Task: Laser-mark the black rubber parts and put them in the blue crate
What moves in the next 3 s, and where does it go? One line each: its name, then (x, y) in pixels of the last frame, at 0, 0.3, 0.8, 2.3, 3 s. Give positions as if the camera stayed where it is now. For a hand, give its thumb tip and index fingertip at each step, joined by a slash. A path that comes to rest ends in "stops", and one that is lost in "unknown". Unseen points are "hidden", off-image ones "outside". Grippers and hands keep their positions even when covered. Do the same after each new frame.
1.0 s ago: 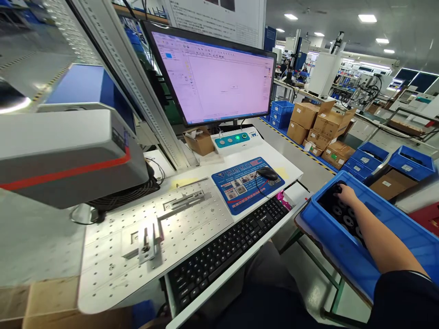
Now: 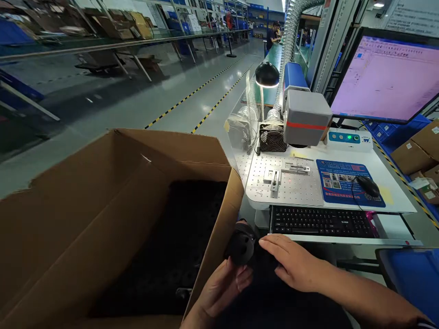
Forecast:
black round rubber part: (252, 238) (265, 230) (286, 174) stops
black round rubber part: (240, 248) (223, 241) (207, 237) (203, 236) (206, 233)
left hand: (235, 258)/(239, 265) (215, 249)/(232, 236) (198, 237)/(212, 228) (193, 236)/(211, 227) (196, 232)/(215, 223)
right hand: (280, 271)/(256, 244) (271, 242)/(268, 219) (281, 175)/(295, 175) (289, 182)/(290, 181) (307, 206)/(306, 200)

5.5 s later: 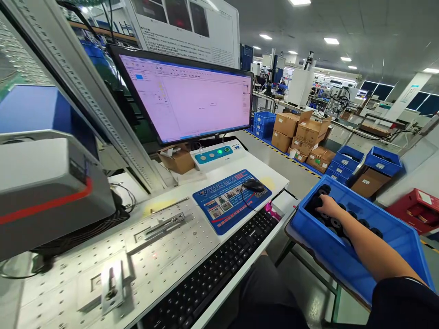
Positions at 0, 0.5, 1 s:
right hand: (317, 209)/(319, 201) (315, 207)/(317, 196) outside/(200, 323)

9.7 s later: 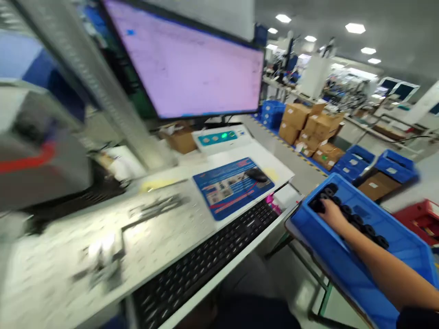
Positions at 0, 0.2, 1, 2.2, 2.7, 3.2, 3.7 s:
black round rubber part: hidden outside outside (132, 241) (136, 238) stops
right hand: (318, 207)/(321, 201) (317, 207)/(320, 196) outside/(116, 319) (127, 252)/(151, 242) (138, 252)/(153, 238) (139, 255)/(155, 233) (198, 306)/(186, 296)

